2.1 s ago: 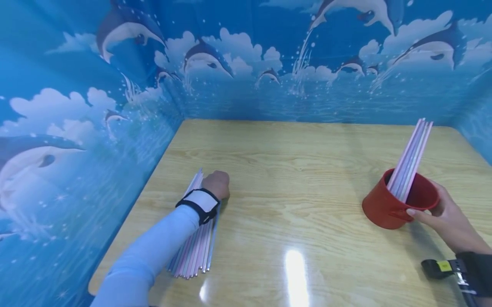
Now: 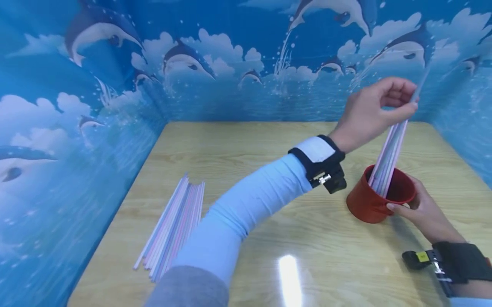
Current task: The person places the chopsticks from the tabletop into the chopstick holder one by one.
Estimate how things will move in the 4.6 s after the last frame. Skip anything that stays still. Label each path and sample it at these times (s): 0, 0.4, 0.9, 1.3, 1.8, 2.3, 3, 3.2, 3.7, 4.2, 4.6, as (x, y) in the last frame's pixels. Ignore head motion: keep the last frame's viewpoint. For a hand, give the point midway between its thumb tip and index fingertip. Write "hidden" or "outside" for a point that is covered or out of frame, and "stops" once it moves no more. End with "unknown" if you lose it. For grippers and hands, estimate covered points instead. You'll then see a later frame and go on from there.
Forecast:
light blue chopstick: (403, 122) (392, 157) hidden hidden hidden hidden hidden hidden hidden hidden hidden
pale pink chopstick: (199, 223) (199, 223) (199, 223) (199, 223) (199, 223) (194, 233) (240, 177) (287, 114) (404, 116) (401, 138) (389, 155)
left hand: (411, 101) (393, 144) (327, 153) (221, 186) (205, 200) (202, 200) (249, 153) (292, 102) (415, 105) (410, 127) (388, 150)

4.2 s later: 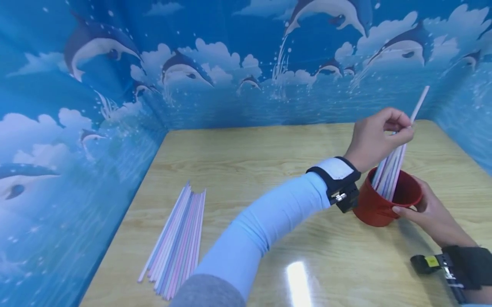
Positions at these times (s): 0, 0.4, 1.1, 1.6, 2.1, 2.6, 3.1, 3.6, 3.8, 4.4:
pale pink chopstick: (401, 139) (391, 156) (389, 152) hidden hidden hidden hidden hidden hidden hidden
pale lilac chopstick: (200, 235) (200, 235) (200, 235) (198, 233) (224, 207) (343, 77) (394, 155) hidden hidden hidden
left hand: (410, 128) (389, 151) (210, 195) (204, 206) (232, 180) (338, 72) (400, 148) (321, 155) (252, 164) (203, 215)

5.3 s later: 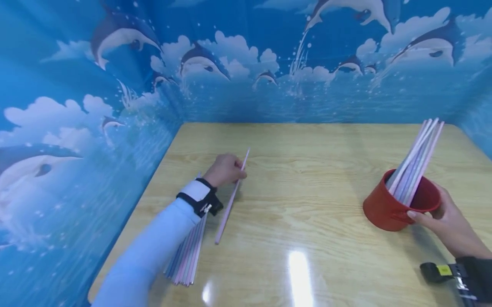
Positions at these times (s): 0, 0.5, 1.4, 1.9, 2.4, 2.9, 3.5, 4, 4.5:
pink chopstick: (233, 195) (391, 91) (450, 134) (394, 155) stops
pale pink chopstick: hidden hidden (206, 230) (206, 230) (206, 230) (193, 237) (196, 235) (204, 233) (278, 127)
left hand: (244, 174) (394, 81) (462, 124) (398, 153) unknown

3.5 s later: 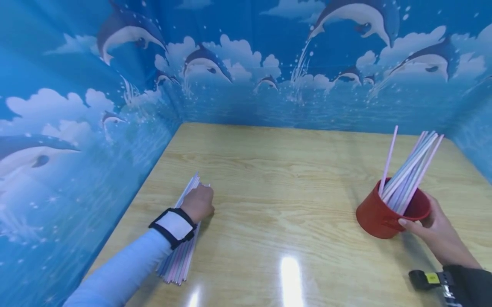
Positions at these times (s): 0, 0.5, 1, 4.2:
pale pink chopstick: (196, 233) (203, 232) (282, 130) (407, 169)
left hand: (209, 206) (214, 205) (287, 120) unknown

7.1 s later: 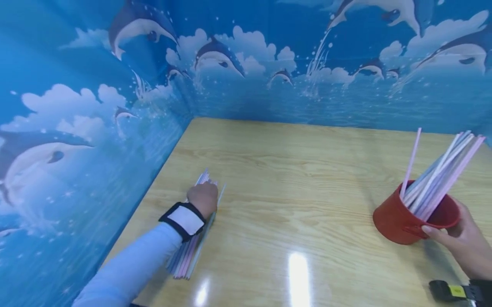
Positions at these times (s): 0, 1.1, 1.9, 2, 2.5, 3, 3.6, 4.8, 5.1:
pale green chopstick: (207, 230) (205, 242) (221, 191) (237, 165) (466, 100) (452, 164) (432, 172) hidden hidden
pink chopstick: hidden hidden (221, 226) (221, 226) (221, 226) (221, 226) (221, 226) (206, 238) (217, 220)
left hand: (212, 199) (221, 204) (232, 173) (249, 147) (465, 97) (454, 167) (409, 182) (223, 208) (233, 200)

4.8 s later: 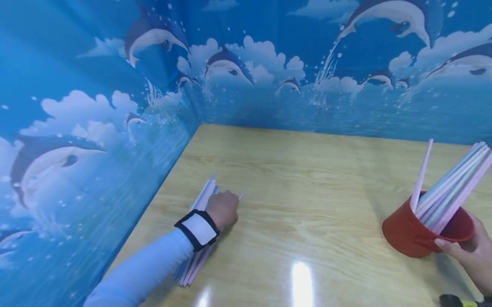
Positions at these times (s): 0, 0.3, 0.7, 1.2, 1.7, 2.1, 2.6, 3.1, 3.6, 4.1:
pink chopstick: (214, 244) (225, 226) (300, 137) (490, 134) (450, 180) (432, 176) stops
pink chopstick: (217, 235) (217, 235) (217, 235) (217, 235) (217, 235) (217, 235) (217, 235) (216, 238) (245, 214) (463, 103)
left hand: (230, 213) (241, 206) (308, 123) outside (453, 177) (404, 177) (231, 196) (224, 213) (251, 185) (446, 95)
right hand: (441, 225) (440, 223) (444, 220) (450, 219) stops

